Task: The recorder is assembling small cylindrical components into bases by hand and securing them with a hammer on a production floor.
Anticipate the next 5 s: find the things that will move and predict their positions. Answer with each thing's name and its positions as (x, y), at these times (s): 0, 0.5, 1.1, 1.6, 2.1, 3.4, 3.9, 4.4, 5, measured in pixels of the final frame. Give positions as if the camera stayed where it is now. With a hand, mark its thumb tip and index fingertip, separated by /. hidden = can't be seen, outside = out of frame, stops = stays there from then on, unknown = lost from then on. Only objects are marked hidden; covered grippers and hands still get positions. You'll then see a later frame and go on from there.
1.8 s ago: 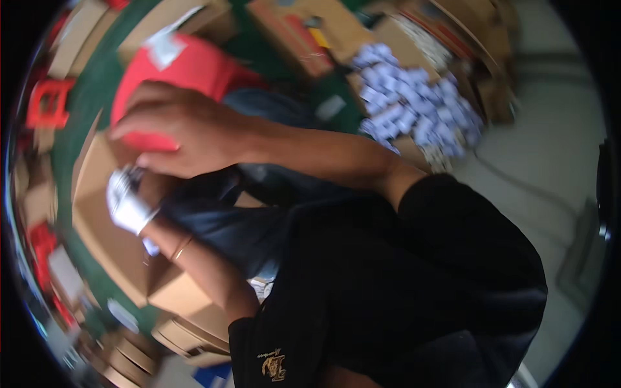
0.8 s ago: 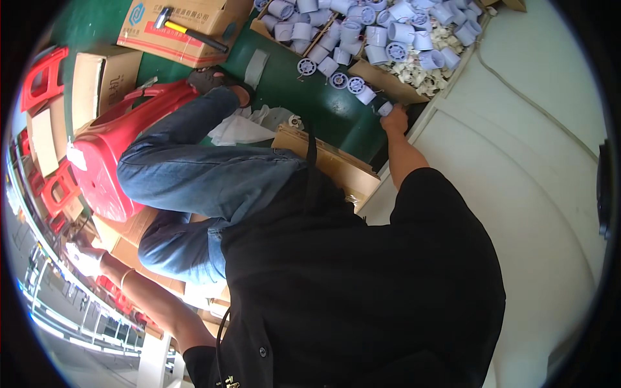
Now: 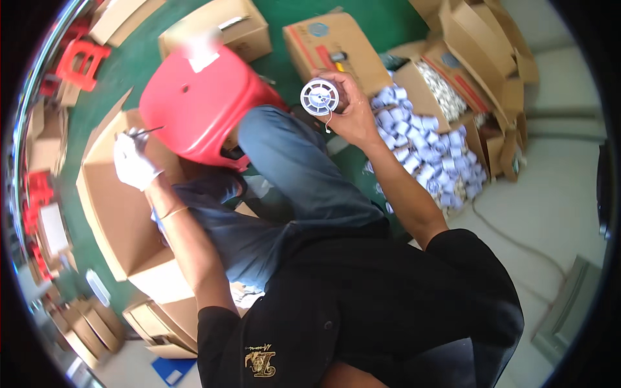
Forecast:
hammer with yellow and black handle: (341, 67) (341, 67) (341, 67) (341, 67) (341, 67) (339, 70) (192, 50) outside (296, 25)
black hex key: (146, 131) (135, 145) (142, 111) (153, 90) (167, 82) (164, 86) (179, 71) (180, 64) (158, 93)
pale lavender plastic cylinder: (319, 97) (210, 102) (213, 49) (190, 82) (187, 85) (183, 88) (188, 78) (189, 75) (177, 85)
left hand: (124, 137)/(122, 133) (117, 153)/(118, 146) (128, 117)/(128, 110) (142, 92)/(141, 88) (159, 82)/(158, 79) (170, 84)/(171, 82) (183, 77)/(180, 74) (188, 72)/(186, 73) (159, 85)/(161, 85)
right hand: (316, 113)/(321, 77) (217, 121)/(202, 86) (214, 74)/(212, 48) (198, 93)/(188, 71) (196, 96)/(186, 73) (345, 90)/(344, 97) (238, 59)/(221, 48) (201, 19)/outside (318, 56)/(312, 41)

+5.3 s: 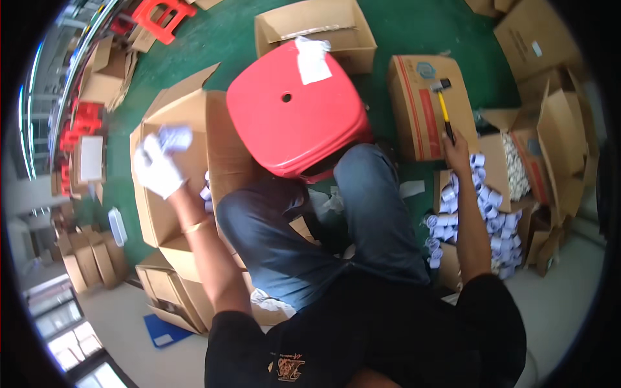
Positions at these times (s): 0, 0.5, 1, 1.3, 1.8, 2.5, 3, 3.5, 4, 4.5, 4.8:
hammer with yellow and black handle: (444, 112) (443, 112) (443, 112) (443, 112) (443, 112) (443, 112) (443, 112) (443, 108) (299, 75) (335, 34) (438, 98)
black hex key: hidden hidden hidden hidden (240, 90) (252, 87) (258, 83) (264, 79) (269, 76) (278, 75) (209, 108)
pale lavender plastic cylinder: hidden (441, 255) (430, 257) (444, 263) (271, 90) (270, 94) (266, 99) (273, 94) (276, 86) (282, 86) (245, 100)
left hand: (147, 140)/(153, 141) (141, 185)/(145, 187) (148, 178)/(152, 177) (164, 138)/(158, 138) (228, 88)/(227, 85) (246, 84)/(247, 80) (253, 87)/(252, 85) (263, 88)/(262, 86) (272, 80)/(271, 76) (285, 82)/(281, 79) (218, 96)/(221, 95)
right hand: (439, 133)/(440, 127) (465, 226)/(466, 225) (421, 256)/(429, 259) (433, 254)/(445, 248) (284, 110)/(272, 77) (275, 107)/(269, 78) (281, 110)/(276, 78) (435, 124)/(443, 121) (355, 116)/(340, 86) (395, 95)/(377, 65) (442, 133)/(443, 119)

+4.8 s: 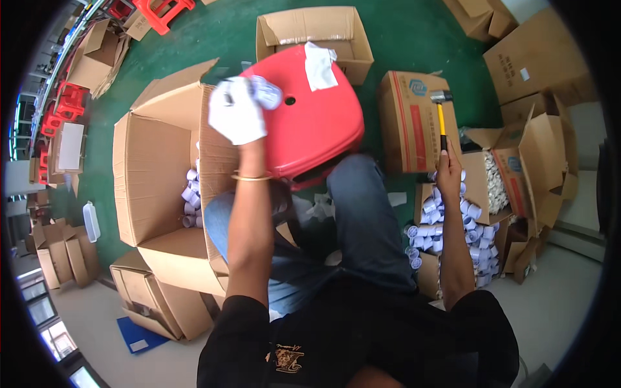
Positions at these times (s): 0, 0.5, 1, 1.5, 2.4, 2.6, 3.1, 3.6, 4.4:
hammer with yellow and black handle: (441, 124) (440, 148) (440, 148) (440, 148) (440, 148) (440, 148) (440, 148) (437, 142) (374, 49)
black hex key: (228, 95) hidden hidden hidden (276, 81) (267, 76) (256, 86) (274, 85) (299, 75)
pale lavender plastic cylinder: (408, 264) (408, 264) (405, 265) (443, 253) (294, 94) (289, 94) (281, 97) (290, 96) (307, 89)
left hand: (240, 85)/(243, 84) (122, 172)/(123, 174) (133, 150)/(136, 151) (177, 113)/(178, 107) (276, 78)/(274, 77) (276, 81)/(273, 79) (268, 85)/(265, 86) (283, 88)/(282, 84) (302, 84)/(299, 82)
right hand: (441, 157)/(442, 144) (456, 191)/(464, 183) (395, 269)/(407, 270) (436, 260)/(452, 252) (294, 106)/(294, 81) (289, 107)/(290, 82) (421, 122)/(432, 114) (432, 170)/(429, 161) (413, 100)/(396, 66)

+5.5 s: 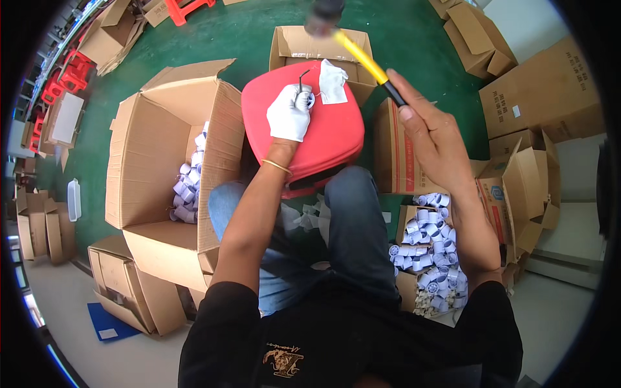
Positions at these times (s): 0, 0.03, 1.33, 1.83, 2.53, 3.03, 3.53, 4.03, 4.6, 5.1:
hammer with yellow and black handle: (364, 60) (366, 49) (400, 171) (404, 172) (357, 110) (336, 42) (351, 61) (348, 56) (425, 130) (420, 142)
black hex key: (300, 85) (300, 83) (261, 74) (282, 76) (293, 81) (299, 80) (297, 78) (301, 76) (279, 85) hidden
pale lavender plastic cylinder: (307, 99) (308, 98) (286, 100) (301, 101) (302, 98) (305, 97) (305, 96) (310, 96) (292, 99) (141, 144)
left hand: (307, 97)/(309, 94) (306, 95)/(309, 92) (277, 84)/(282, 79) (293, 88)/(297, 87) (298, 92)/(303, 87) (303, 89)/(304, 84) (306, 87)/(302, 87) (308, 93)/(302, 92) (283, 86)/(286, 89) (140, 137)/(145, 139)
right hand: (411, 119)/(396, 88) (414, 113)/(400, 79) (400, 213)/(396, 192) (401, 213)/(398, 191) (382, 159)/(373, 132) (387, 99)/(376, 62) (387, 111)/(373, 81) (375, 124)/(364, 94) (420, 165)/(423, 145) (417, 160)/(419, 153)

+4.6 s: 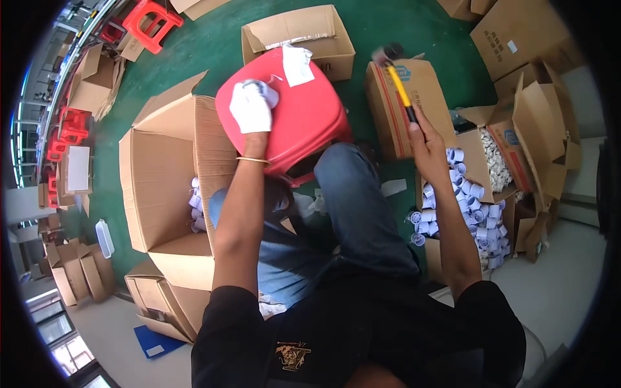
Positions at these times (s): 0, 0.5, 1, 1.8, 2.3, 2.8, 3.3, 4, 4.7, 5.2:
hammer with yellow and black handle: (400, 89) (418, 104) (422, 108) (422, 108) (422, 108) (422, 108) (422, 108) (422, 108) (419, 103) (291, 73)
black hex key: (250, 85) hidden hidden (169, 146) (211, 94) (234, 87) (259, 86) (262, 87) (265, 87) (277, 78)
pale lavender plastic cylinder: (267, 95) (147, 172) hidden hidden hidden hidden hidden hidden hidden hidden
pale lavender plastic cylinder: hidden hidden (416, 243) (437, 221) (248, 117) (284, 89) (277, 94) (282, 94) (276, 94) (288, 86)
left hand: (254, 86)/(259, 87) (144, 167)/(150, 167) (118, 191)/(125, 188) (160, 140)/(160, 130) (189, 97)/(199, 87) (224, 87)/(223, 80) (255, 82)/(256, 76) (272, 82)/(273, 81) (266, 89)/(269, 87) (281, 84)/(284, 80)
right hand: (412, 128)/(413, 106) (422, 123)/(423, 115) (420, 259)/(425, 256) (436, 227)/(444, 203) (253, 130)/(234, 95) (284, 105)/(283, 77) (276, 109)/(276, 82) (277, 109)/(281, 85) (415, 116)/(413, 113) (328, 83)/(309, 59)

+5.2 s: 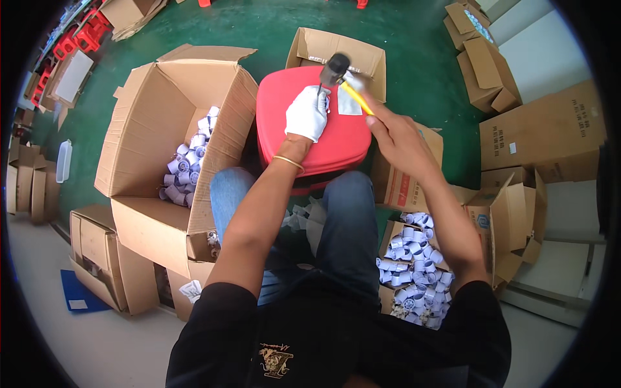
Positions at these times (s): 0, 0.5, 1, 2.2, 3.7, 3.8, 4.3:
hammer with yellow and black handle: (356, 97) (359, 94) (365, 70) (419, 127) (365, 106) (356, 77) (389, 49)
black hex key: (319, 90) (323, 92) (316, 92) (309, 87) (307, 93) (312, 90) (322, 88)
left hand: (321, 97)/(323, 95) (328, 99)/(328, 97) (319, 98)/(324, 97) (311, 95)/(318, 88) (311, 92)/(317, 84) (313, 94)/(319, 87) (322, 99)/(327, 97)
right hand: (378, 120)/(371, 92) (390, 117)/(377, 89) (383, 107)/(370, 74) (414, 151)/(417, 121) (377, 136)/(367, 106) (372, 111)/(360, 82) (403, 88)/(393, 54)

